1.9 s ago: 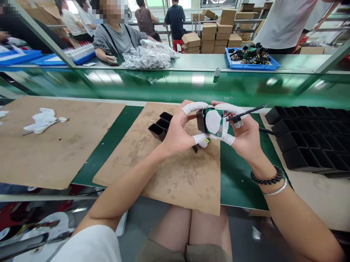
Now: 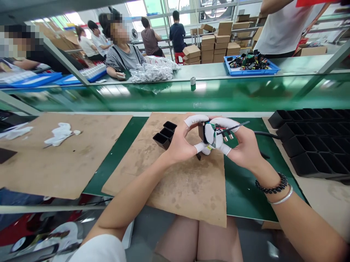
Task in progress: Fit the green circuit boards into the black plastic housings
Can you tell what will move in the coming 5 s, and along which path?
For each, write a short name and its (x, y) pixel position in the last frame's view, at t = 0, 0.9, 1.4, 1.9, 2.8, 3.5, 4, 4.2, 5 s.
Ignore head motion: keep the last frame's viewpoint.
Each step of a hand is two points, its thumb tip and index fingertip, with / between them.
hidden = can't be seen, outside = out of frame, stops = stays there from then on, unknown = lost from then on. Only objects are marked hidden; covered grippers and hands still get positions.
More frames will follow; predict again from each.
black plastic housing: (204, 132) (203, 130) (202, 130) (203, 131) (203, 132) (204, 132) (203, 132) (203, 132) (211, 152)
green circuit board with black cover: (212, 134) (214, 131) (216, 130) (215, 131) (213, 133) (212, 132) (211, 133) (212, 133) (218, 138)
left hand: (209, 143)/(208, 120) (212, 144)/(210, 118) (212, 144)/(209, 116) (214, 147)/(212, 119) (213, 146)/(209, 121) (212, 145)/(209, 121) (211, 145)/(208, 121) (211, 145)/(209, 121) (209, 153)/(217, 140)
right hand: (214, 141)/(208, 124) (208, 144)/(213, 120) (210, 146)/(218, 123) (209, 146)/(216, 124) (212, 142)/(210, 123) (213, 140)/(210, 126) (215, 140)/(211, 122) (215, 140)/(211, 122) (230, 120)/(222, 114)

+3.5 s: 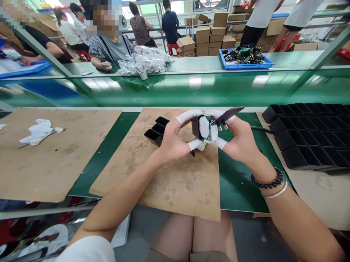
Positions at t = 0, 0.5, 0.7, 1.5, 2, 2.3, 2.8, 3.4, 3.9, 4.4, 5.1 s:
black plastic housing: (197, 127) (196, 127) (196, 127) (205, 148) (205, 138) (199, 129) (197, 118) (192, 121) (202, 122) (199, 121) (200, 122)
green circuit board with black cover: (206, 127) (205, 128) (205, 128) (212, 133) (209, 129) (205, 124) (200, 114) hidden hidden hidden hidden
left hand: (206, 141)/(203, 115) (204, 141)/(202, 115) (205, 141)/(202, 115) (203, 148)/(211, 136) (208, 144)/(203, 124) (207, 136)/(201, 118) (203, 125)/(196, 112) (195, 125)/(191, 115) (197, 125)/(199, 117) (200, 126)/(202, 117) (188, 119)/(191, 112)
right hand: (207, 136)/(204, 121) (209, 136)/(204, 116) (209, 135)/(204, 117) (225, 114)/(216, 108) (218, 118)/(220, 116) (213, 123)/(213, 122) (206, 115)/(205, 116) (196, 122)/(194, 120) (204, 119)/(204, 119) (200, 121)/(200, 120) (197, 124)/(198, 118)

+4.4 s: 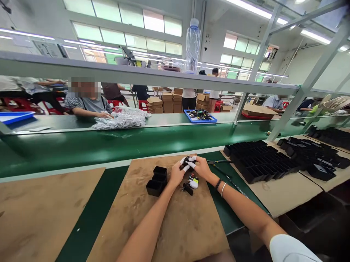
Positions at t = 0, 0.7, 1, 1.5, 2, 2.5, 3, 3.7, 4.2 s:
left hand: (187, 167)/(187, 160) (177, 163)/(177, 157) (181, 162)/(180, 156) (187, 165)/(185, 157) (187, 165)/(186, 156) (185, 160)/(187, 158) (180, 158)/(178, 152) (190, 166)/(186, 155) (187, 173)/(188, 158)

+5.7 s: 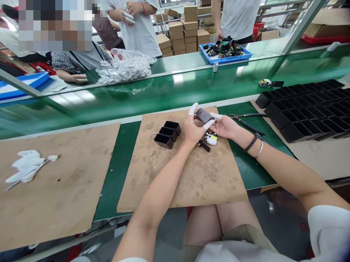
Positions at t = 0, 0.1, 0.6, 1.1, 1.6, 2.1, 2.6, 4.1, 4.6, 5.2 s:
black plastic housing: (205, 116) (202, 115) (203, 88) (187, 93) stops
black plastic housing: (172, 127) (172, 127) (172, 127) (172, 127) (185, 125) (198, 122) (198, 120) (202, 120) stops
green circuit board with black cover: (265, 84) (265, 84) (265, 84) (251, 82) (209, 118) (204, 118) (207, 109) (200, 121) stops
left hand: (213, 121)/(197, 102) (212, 119)/(196, 102) (203, 117)/(199, 112) (202, 117)/(202, 113) (185, 123)/(178, 111) (202, 128)/(198, 113) (209, 128)/(200, 113) (210, 126)/(206, 108) stops
right hand: (209, 116)/(208, 115) (209, 115)/(208, 115) (201, 94)/(205, 79) (255, 84)/(256, 83) (220, 105)/(214, 105) (209, 119)/(210, 114) (210, 113)/(207, 109) (207, 126)/(209, 111) stops

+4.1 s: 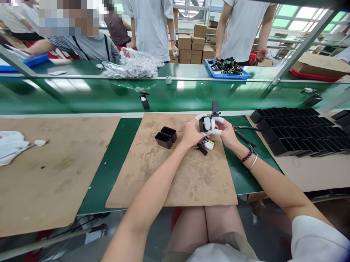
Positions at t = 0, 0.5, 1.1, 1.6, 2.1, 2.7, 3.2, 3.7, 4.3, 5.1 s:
green circuit board with black cover: (208, 124) (209, 124) (209, 124) (213, 124) (213, 124) (210, 123) (216, 124) (226, 124) (225, 123) (217, 122)

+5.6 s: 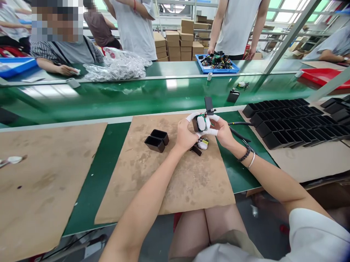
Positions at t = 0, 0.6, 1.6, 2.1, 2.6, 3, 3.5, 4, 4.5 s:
green circuit board with black cover: (202, 123) (201, 124) (201, 124) (203, 122) (189, 117) (194, 122) (195, 119) (197, 123) (198, 122)
green circuit board with black cover: (242, 84) (242, 84) (242, 84) (242, 84) (242, 84) (204, 83) (196, 101) (166, 103) (166, 103)
left hand: (202, 131)/(198, 114) (198, 132)/(198, 114) (201, 132)/(197, 115) (207, 136)/(200, 118) (199, 128)/(190, 116) (202, 131)/(193, 118) (201, 129)/(192, 115) (201, 136)/(201, 120) (203, 135)/(198, 119)
right hand: (202, 132)/(204, 117) (201, 133)/(203, 117) (200, 132)/(201, 117) (202, 135)/(205, 106) (205, 118)/(210, 103) (209, 91)/(213, 85) (215, 109)/(214, 105) (200, 122)/(198, 117) (199, 118)/(202, 115)

